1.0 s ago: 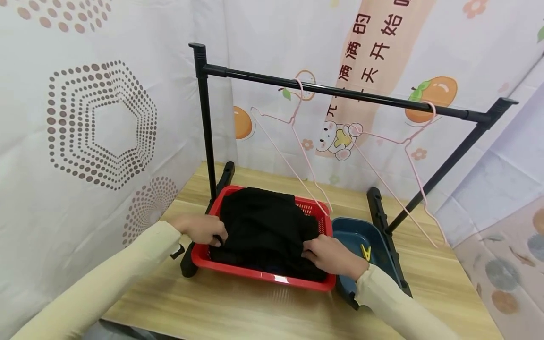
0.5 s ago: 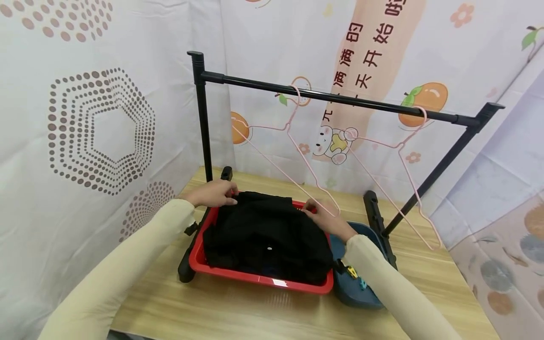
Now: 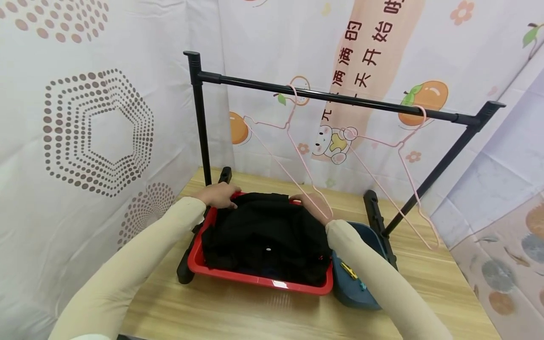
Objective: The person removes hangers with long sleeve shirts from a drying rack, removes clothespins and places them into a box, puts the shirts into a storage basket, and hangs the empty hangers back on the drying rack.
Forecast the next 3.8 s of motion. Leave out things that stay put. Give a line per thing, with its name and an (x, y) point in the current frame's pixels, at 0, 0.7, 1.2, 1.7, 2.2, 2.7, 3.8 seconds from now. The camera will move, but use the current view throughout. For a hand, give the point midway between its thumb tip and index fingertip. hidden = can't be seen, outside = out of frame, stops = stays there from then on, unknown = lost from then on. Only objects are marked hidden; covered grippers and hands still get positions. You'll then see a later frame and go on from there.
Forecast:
left hand: (237, 200) (238, 202) (242, 221) (237, 247) (234, 252) (232, 246) unknown
right hand: (291, 199) (285, 202) (292, 222) (292, 260) (292, 265) (305, 266) unknown

